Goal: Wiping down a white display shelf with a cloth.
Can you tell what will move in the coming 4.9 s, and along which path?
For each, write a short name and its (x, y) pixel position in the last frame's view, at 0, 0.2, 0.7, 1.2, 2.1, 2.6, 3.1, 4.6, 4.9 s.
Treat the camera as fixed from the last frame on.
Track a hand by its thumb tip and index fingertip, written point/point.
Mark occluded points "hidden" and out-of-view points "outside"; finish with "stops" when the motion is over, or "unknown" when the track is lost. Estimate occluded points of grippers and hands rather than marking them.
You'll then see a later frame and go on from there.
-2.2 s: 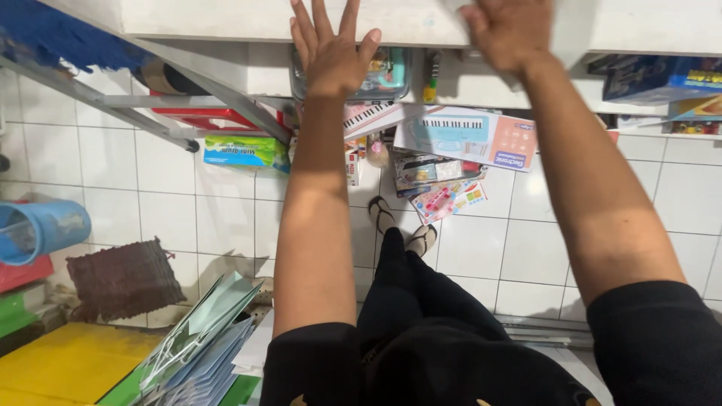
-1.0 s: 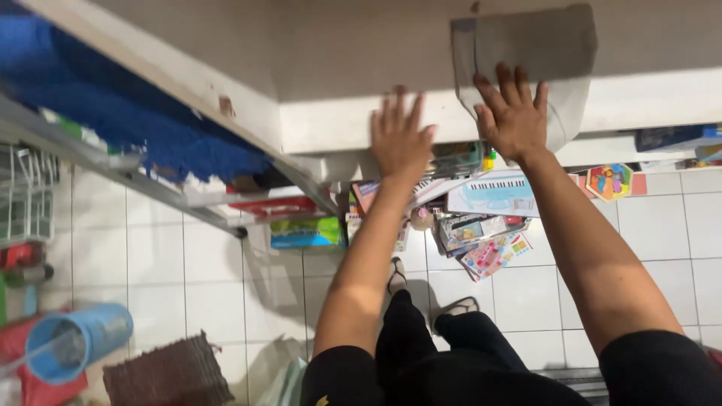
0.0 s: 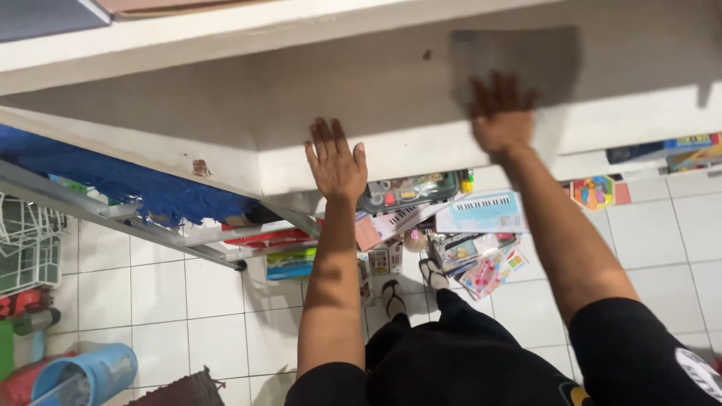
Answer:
light grey cloth: (516, 92) (566, 83) (427, 77) (565, 50) (303, 95) (477, 85) (520, 95) (401, 113) (398, 112)
left hand: (361, 145)/(332, 121) (359, 144)/(332, 120) (354, 141)/(330, 118) (355, 140)/(330, 119) (353, 132)/(320, 107) (359, 135)/(331, 110) (351, 137)/(330, 114) (354, 135)/(326, 115) (349, 141)/(325, 115)
right hand: (475, 109)/(477, 81) (507, 93)/(515, 64) (406, 110)/(401, 89) (533, 23)/(558, 3) (310, 139)/(289, 112) (443, 122)/(434, 93) (474, 121)/(474, 91) (369, 156)/(358, 131) (374, 156)/(364, 132)

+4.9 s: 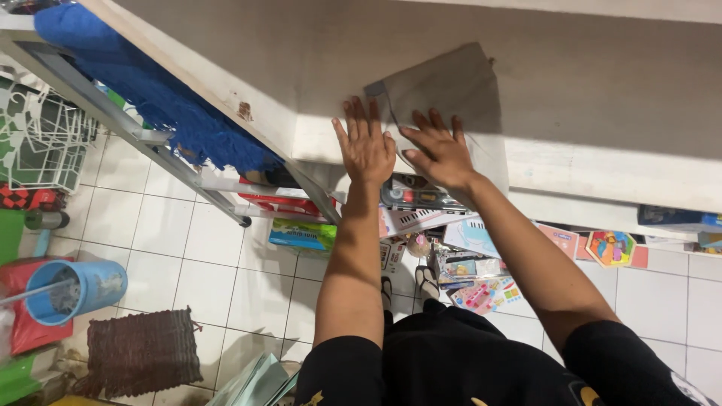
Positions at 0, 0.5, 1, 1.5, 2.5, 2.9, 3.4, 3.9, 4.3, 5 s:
light grey cloth: (446, 117) (448, 129) (485, 167) (553, 131) (553, 128) (564, 95) (451, 122) (579, 102) (411, 67) (561, 124)
right hand: (410, 155)/(405, 128) (416, 181)/(406, 151) (530, 144)/(497, 142) (557, 112)/(543, 112) (529, 131)/(537, 107) (518, 102)/(537, 76) (435, 145)/(435, 112) (528, 115)/(552, 90) (390, 92)/(390, 60) (521, 143)/(542, 118)

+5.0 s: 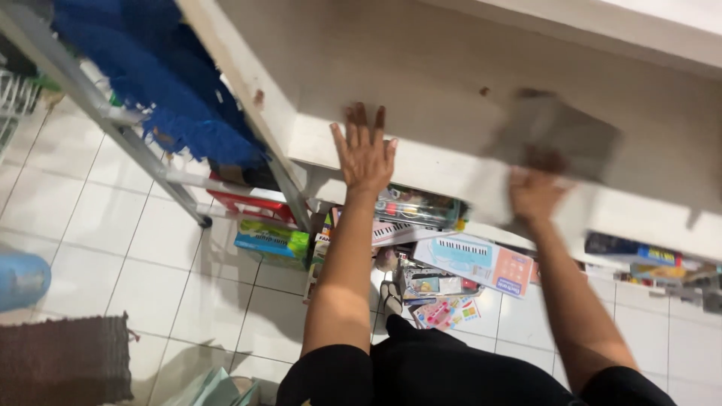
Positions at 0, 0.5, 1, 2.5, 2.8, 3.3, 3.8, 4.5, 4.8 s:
light grey cloth: (549, 158) (620, 182) (523, 127) (341, 129) (414, 127) (405, 156) (403, 137) (634, 164) (441, 105)
left hand: (397, 140)/(381, 109) (397, 143)/(379, 113) (405, 145)/(389, 113) (390, 199)/(373, 168) (355, 282)/(337, 257) (376, 257)/(362, 230) (379, 215)/(365, 187) (419, 132)/(402, 101) (418, 125)/(399, 95)
right hand: (511, 171)/(532, 150) (577, 193)/(606, 174) (486, 139)/(502, 115) (339, 187)/(325, 166) (389, 147)/(382, 114) (414, 194)/(402, 170) (384, 173)/(387, 139) (569, 160)/(599, 142) (416, 135)/(415, 116)

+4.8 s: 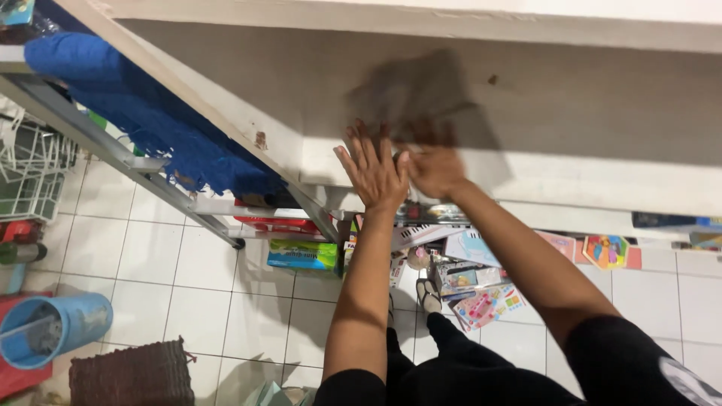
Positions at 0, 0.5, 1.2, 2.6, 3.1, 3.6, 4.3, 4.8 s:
light grey cloth: (429, 122) (548, 91) (460, 157) (630, 142) (496, 65) (351, 125) (380, 145) (591, 164)
left hand: (405, 149)/(382, 122) (403, 149)/(382, 121) (402, 155)/(380, 127) (403, 156)/(381, 128) (403, 157)/(384, 129) (406, 177)/(380, 143) (434, 247)/(419, 210) (446, 241)/(431, 206)
right hand: (406, 157)/(403, 135) (515, 71)/(531, 47) (444, 191)/(443, 162) (577, 152)/(603, 130) (451, 73)/(473, 44) (341, 159)/(331, 128) (358, 192)/(350, 157) (532, 178)/(548, 154)

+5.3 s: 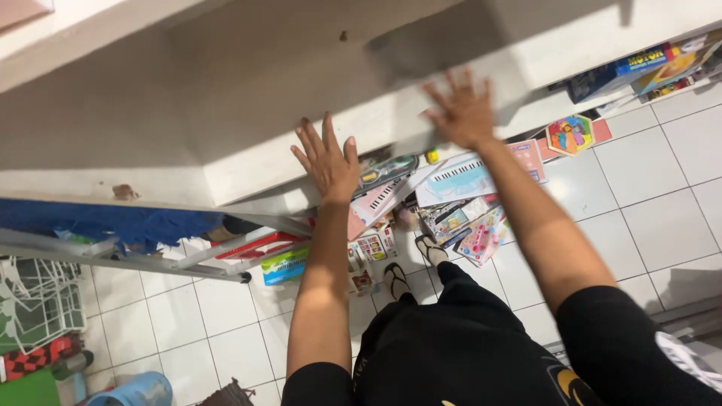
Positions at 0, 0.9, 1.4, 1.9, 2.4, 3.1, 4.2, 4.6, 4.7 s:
light grey cloth: (451, 70) (425, 41) outside (396, 108) (409, 78) outside (431, 44) (600, 14) (573, 25)
left hand: (352, 141)/(325, 117) (368, 144)/(326, 118) (369, 143)/(327, 119) (358, 161)/(328, 135) (368, 151)/(330, 125) (368, 149)/(328, 123) stops
right hand: (424, 113)/(427, 82) (377, 49)/(378, 13) outside (388, 148)/(379, 119) (387, 128)/(374, 105) (556, 1)/outside (404, 47)/(405, 20) (578, 18)/outside (530, 54)/(560, 35)

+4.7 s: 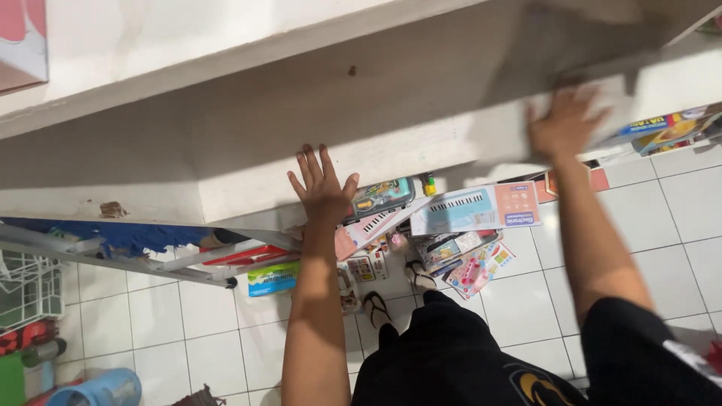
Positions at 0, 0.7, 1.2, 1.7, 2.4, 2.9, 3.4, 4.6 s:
light grey cloth: (570, 81) (590, 65) (355, 134) (567, 48) (257, 144) (305, 113) (382, 124) (534, 56)
left hand: (356, 176)/(320, 148) (360, 182)/(330, 152) (364, 187)/(323, 154) (372, 193)/(325, 153) (358, 199)/(336, 167) (367, 239)/(338, 205) (305, 175)/(275, 155) (333, 178)/(284, 154)
right hand: (525, 104)/(557, 88) (555, 72)/(581, 48) (356, 158)/(346, 132) (518, 59)/(525, 42) (269, 175)/(235, 161) (303, 149)/(288, 124) (379, 162)/(375, 133) (513, 61)/(522, 37)

